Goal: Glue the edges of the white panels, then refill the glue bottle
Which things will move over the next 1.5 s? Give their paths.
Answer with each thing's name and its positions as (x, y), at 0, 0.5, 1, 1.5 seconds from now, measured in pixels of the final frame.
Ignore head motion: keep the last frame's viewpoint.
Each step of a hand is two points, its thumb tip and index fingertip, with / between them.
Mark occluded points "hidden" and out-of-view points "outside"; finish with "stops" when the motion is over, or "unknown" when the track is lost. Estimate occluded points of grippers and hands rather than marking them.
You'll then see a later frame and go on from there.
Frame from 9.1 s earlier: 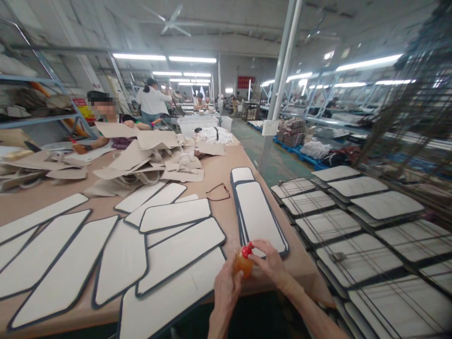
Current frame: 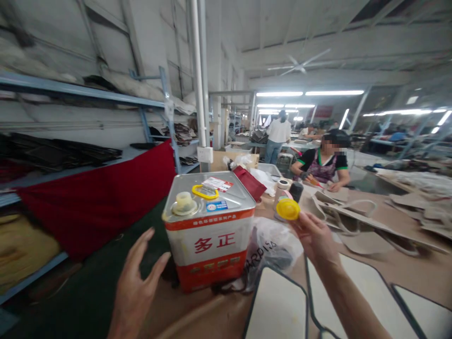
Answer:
yellow plastic cap: (287, 209) (176, 190) (175, 193) (173, 192)
left hand: (164, 255)/(152, 234) (159, 221)/(156, 204) (162, 198)/(180, 189) (161, 196)/(179, 193)
right hand: (298, 211)/(293, 214) (185, 193)/(180, 198) (181, 201)/(174, 204) (180, 202)/(169, 202)

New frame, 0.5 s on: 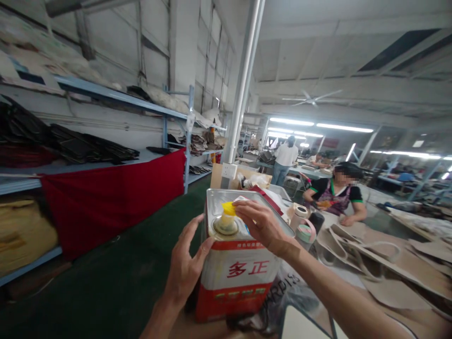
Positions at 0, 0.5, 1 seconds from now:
left hand: (209, 237)/(203, 218) (218, 215)/(229, 207) (216, 213)/(227, 211)
right hand: (238, 213)/(231, 217) (234, 220)/(225, 222) (234, 221)/(224, 220)

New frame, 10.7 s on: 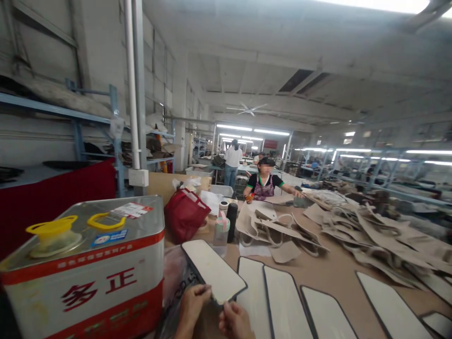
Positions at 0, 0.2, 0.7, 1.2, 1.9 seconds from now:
left hand: (212, 291)/(211, 285) (210, 291)/(212, 282) (191, 287)/(194, 280) (223, 304)/(216, 303) (199, 303)/(207, 297)
right hand: (226, 297)/(226, 312) (225, 294)/(225, 306) (229, 293)/(229, 303) (226, 291)/(233, 305) (228, 310)/(230, 286)

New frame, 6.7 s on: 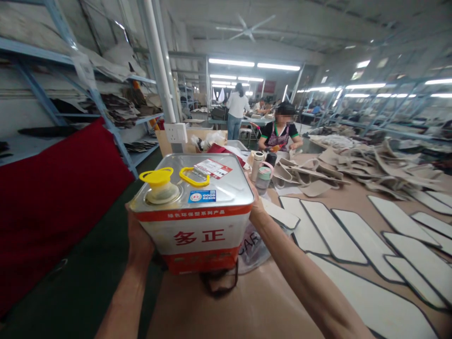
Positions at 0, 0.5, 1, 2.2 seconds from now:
right hand: (243, 172)/(231, 174) (263, 175)/(255, 174) (305, 241)/(289, 236) unknown

